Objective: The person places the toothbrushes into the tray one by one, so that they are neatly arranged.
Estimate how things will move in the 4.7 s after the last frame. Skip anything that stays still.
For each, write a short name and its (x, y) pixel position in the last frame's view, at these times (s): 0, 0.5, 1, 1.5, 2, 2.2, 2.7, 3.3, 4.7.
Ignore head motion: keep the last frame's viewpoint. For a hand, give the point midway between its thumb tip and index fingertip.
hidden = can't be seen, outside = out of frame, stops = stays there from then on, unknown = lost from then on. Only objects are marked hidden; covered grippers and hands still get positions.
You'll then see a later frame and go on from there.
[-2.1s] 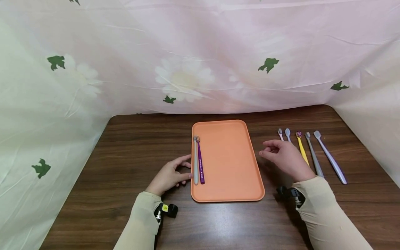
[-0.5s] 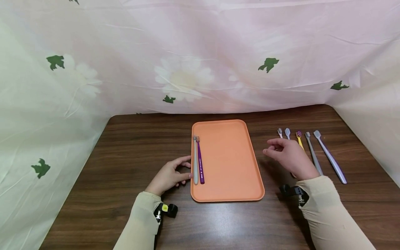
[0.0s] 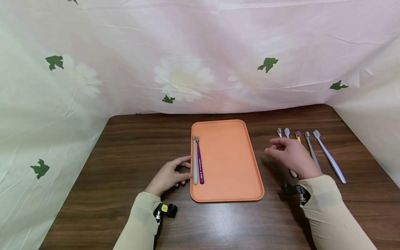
right hand: (272, 147) (273, 147) (273, 147) (274, 147) (275, 147) (275, 147) (276, 147) (278, 147) (281, 145)

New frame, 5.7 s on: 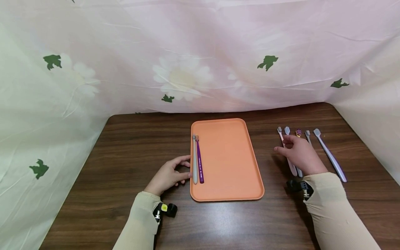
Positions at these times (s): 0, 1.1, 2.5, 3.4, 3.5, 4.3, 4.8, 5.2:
light pink toothbrush: (287, 152) (285, 153) (277, 157) (276, 158) stops
right hand: (283, 143) (282, 143) (277, 151) (276, 154) (277, 155) (276, 158) stops

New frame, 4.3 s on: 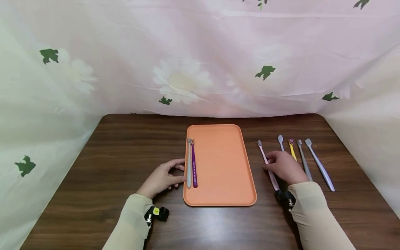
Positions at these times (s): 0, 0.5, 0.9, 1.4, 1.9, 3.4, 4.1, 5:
light pink toothbrush: (267, 165) (268, 166) (267, 165) (265, 164) (263, 164) (254, 165) (249, 166) (241, 164)
right hand: (269, 164) (269, 165) (268, 164) (266, 162) (264, 161) (255, 163) (250, 163) (242, 160)

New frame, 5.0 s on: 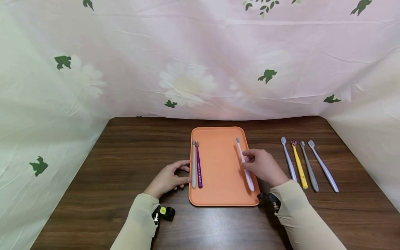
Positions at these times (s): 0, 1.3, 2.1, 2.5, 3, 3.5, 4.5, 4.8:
light pink toothbrush: (244, 165) (233, 165) (230, 164) (229, 165) (226, 165) (225, 165) (221, 165) (220, 165)
right hand: (246, 160) (234, 161) (230, 161) (229, 161) (227, 162) (225, 162) (221, 162) (220, 162)

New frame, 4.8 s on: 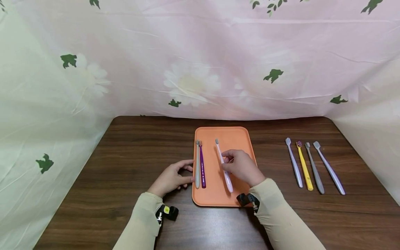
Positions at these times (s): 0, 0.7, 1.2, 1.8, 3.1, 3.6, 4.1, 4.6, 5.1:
light pink toothbrush: (224, 165) (220, 165) (219, 165) (216, 166) (213, 166) (212, 165) (208, 165) stops
right hand: (224, 162) (221, 163) (219, 162) (216, 162) (213, 162) (211, 162) (208, 162) stops

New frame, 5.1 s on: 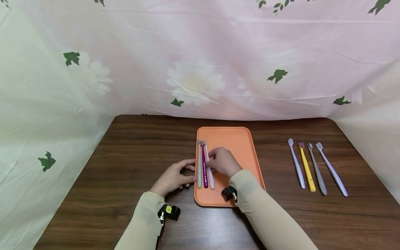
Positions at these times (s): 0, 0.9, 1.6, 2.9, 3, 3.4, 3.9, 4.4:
right hand: (209, 161) (210, 161) (212, 161) (215, 162) (215, 162) (217, 163) (222, 163) (224, 163)

